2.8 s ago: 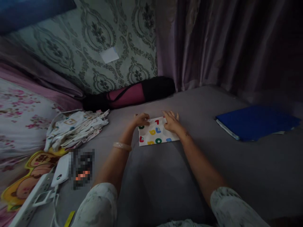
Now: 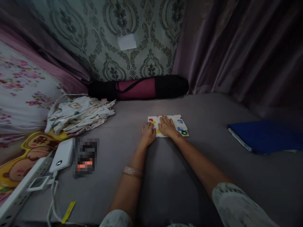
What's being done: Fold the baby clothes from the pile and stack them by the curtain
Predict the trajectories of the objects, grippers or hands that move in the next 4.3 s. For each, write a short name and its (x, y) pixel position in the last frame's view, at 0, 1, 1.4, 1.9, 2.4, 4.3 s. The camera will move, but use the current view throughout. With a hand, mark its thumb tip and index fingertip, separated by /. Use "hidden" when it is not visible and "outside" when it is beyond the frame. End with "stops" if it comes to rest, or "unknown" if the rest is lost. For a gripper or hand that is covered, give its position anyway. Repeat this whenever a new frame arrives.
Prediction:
left hand: (154, 129)/(154, 125) (141, 126)/(143, 122) (143, 126)/(144, 122) (154, 123)/(154, 118) (160, 122)/(158, 118) (154, 122)/(151, 117)
right hand: (159, 124)/(160, 118) (146, 125)/(148, 119) (146, 124)/(147, 119) (162, 122)/(162, 116) (163, 122)/(163, 117) (182, 126)/(180, 126)

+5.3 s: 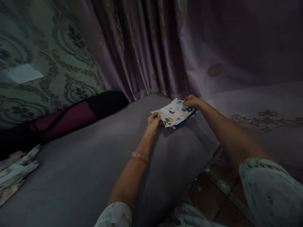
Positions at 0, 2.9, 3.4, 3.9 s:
left hand: (161, 116)/(160, 113) outside unknown
right hand: (183, 106)/(182, 105) (123, 141)/(124, 139) stops

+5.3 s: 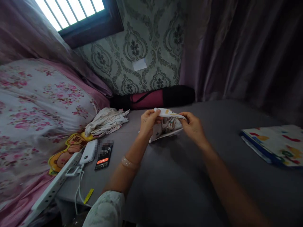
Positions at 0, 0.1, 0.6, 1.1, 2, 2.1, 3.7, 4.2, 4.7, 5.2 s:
white long-sleeved lion-print baby shirt: (166, 124) (170, 128) (183, 135) (193, 138) (181, 133) (177, 129) (166, 113) (172, 116) (171, 106) (174, 109)
left hand: (162, 109)/(159, 112) (164, 114)/(160, 116) (164, 120)/(168, 124) (181, 147)/(177, 137) (158, 123)/(158, 123) (154, 116)/(154, 116) (148, 98)/(147, 99) (154, 97)/(154, 98) unknown
right hand: (180, 118)/(178, 116) (184, 119)/(179, 116) (195, 119)/(196, 121) (201, 119)/(198, 118) (194, 121)/(192, 121) (190, 117)/(190, 119) (189, 92)/(191, 97) (187, 96)/(188, 98) (191, 87)/(191, 91) (189, 80)/(188, 86)

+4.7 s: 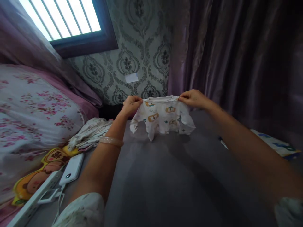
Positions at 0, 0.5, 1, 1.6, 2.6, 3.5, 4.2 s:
white long-sleeved lion-print baby shirt: (162, 116) (165, 119) (161, 115) (168, 157) (163, 149) (163, 149) (161, 147)
right hand: (177, 100)/(178, 103) (176, 95)/(175, 99) (181, 93)/(179, 92) (180, 116)/(178, 118) (168, 126)/(169, 127) (169, 125)/(169, 123) (188, 140)/(186, 136)

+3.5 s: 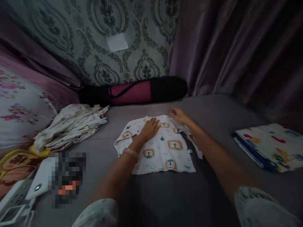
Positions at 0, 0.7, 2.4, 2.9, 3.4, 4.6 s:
left hand: (159, 127)/(159, 121) (176, 124)/(178, 120) (177, 125)/(178, 120) (180, 127)/(177, 120) (178, 130)/(177, 119) (177, 132)/(173, 125)
right hand: (171, 115)/(170, 112) (194, 136)/(192, 130) (214, 115)/(213, 114) (218, 120)/(214, 118) (174, 122)/(175, 117) (181, 124)/(183, 118)

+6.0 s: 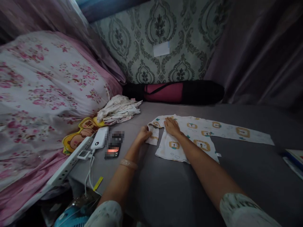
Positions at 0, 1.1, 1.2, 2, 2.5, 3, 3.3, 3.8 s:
left hand: (150, 133)/(150, 133) (132, 121)/(131, 121) (131, 121)/(130, 121) (165, 120)/(162, 118) (147, 122)/(143, 119) (152, 127)/(147, 127) (160, 144)/(155, 147) (161, 150)/(158, 153)
right hand: (165, 122)/(165, 119) (165, 122)/(166, 118) (165, 122)/(167, 118) (165, 124)/(167, 118) (165, 122)/(167, 118) (169, 127)/(171, 120) (192, 150)/(191, 139) (214, 164)/(215, 164)

